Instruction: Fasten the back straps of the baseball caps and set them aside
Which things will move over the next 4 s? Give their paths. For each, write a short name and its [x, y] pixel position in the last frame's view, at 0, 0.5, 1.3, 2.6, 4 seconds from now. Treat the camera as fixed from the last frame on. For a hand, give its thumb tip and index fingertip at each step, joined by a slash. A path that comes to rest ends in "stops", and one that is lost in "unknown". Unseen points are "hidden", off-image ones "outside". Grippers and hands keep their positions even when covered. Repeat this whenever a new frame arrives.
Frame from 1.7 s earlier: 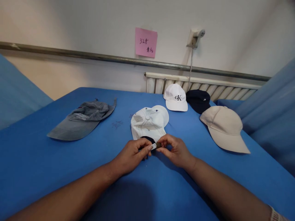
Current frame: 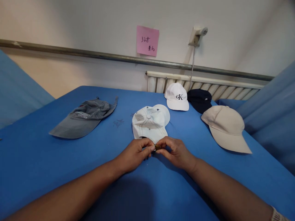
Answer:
left hand: [155, 148]/[153, 153] [154, 147]/[153, 150] [154, 147]/[154, 149] [152, 148]/[151, 151] [149, 143]/[149, 141]
right hand: [158, 150]/[157, 149] [159, 149]/[158, 146] [159, 148]/[158, 146] [171, 131]/[170, 134] [168, 132]/[168, 135]

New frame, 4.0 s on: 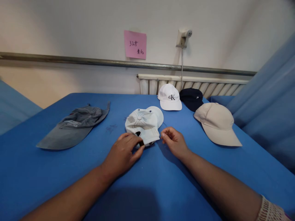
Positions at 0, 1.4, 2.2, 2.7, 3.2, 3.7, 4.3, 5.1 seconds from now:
left hand: [143, 147]/[143, 145] [141, 143]/[141, 143] [146, 152]/[147, 144] [145, 153]/[148, 146] [145, 154]/[149, 147] [146, 155]/[150, 147] [146, 156]/[149, 151] [146, 154]/[149, 147]
right hand: [161, 134]/[162, 137] [150, 153]/[151, 135] [152, 151]/[147, 142] [152, 153]/[150, 145] [152, 153]/[151, 147] [151, 154]/[150, 151] [153, 152]/[151, 151] [149, 160]/[149, 147]

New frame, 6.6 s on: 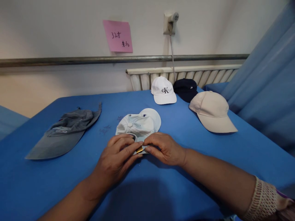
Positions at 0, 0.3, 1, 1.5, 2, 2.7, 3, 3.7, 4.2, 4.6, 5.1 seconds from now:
left hand: [139, 154]/[143, 145] [141, 156]/[144, 145] [140, 156]/[145, 149] [139, 156]/[141, 144] [124, 141]/[124, 133] [124, 138]/[124, 139] [129, 141]/[128, 140] [130, 142]/[129, 139] [130, 143]/[127, 140] stops
right hand: [146, 150]/[143, 149] [146, 149]/[144, 149] [147, 150]/[146, 149] [145, 156]/[144, 150] [137, 148]/[136, 150] [129, 148]/[131, 148] [135, 144]/[138, 145] stops

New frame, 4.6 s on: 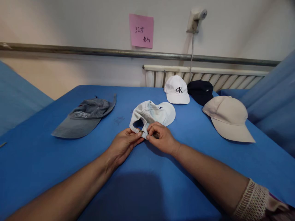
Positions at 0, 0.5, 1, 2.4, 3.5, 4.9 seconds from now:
left hand: [144, 134]/[140, 131] [143, 134]/[140, 131] [144, 134]/[140, 131] [146, 134]/[144, 134] [142, 132]/[139, 131] [135, 131]/[134, 128]
right hand: [148, 137]/[152, 138] [148, 137]/[152, 138] [147, 137]/[151, 138] [148, 138]/[150, 139] [147, 137]/[149, 138] [151, 138]/[148, 129]

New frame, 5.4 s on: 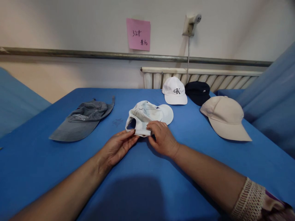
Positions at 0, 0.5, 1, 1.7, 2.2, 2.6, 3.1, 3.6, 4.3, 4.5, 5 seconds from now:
pale blue baseball cap: [147, 115] [147, 116] [148, 114] [149, 116] [148, 116] [148, 117] [147, 118] [148, 119] [146, 120] [145, 121] [143, 120]
left hand: [134, 133]/[135, 130] [133, 132]/[134, 129] [133, 130]/[130, 139] [143, 136]/[147, 130] [142, 135]/[144, 130] [144, 137]/[148, 132] [143, 137]/[147, 132] [144, 134]/[144, 130] [139, 134]/[141, 131] [142, 138]/[143, 136] [136, 134]/[133, 142]
right hand: [150, 136]/[146, 131] [151, 135]/[147, 131] [155, 126]/[150, 126] [154, 129]/[151, 128] [147, 138]/[146, 133] [148, 136]/[148, 135] [146, 136]/[148, 138] [146, 135]/[147, 137] [149, 142]/[147, 143] [150, 144]/[147, 144] [150, 139]/[146, 140]

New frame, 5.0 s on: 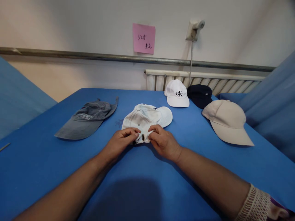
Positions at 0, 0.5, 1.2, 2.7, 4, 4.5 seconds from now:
left hand: [139, 134]/[136, 142] [142, 138]/[138, 140] [142, 136]/[142, 136] [144, 135]/[144, 135] [145, 134]/[143, 140] [144, 137]/[145, 137]
right hand: [152, 139]/[148, 141] [152, 140]/[146, 142] [152, 140]/[148, 140] [153, 136]/[151, 136] [150, 135]/[148, 135] [152, 138]/[149, 138]

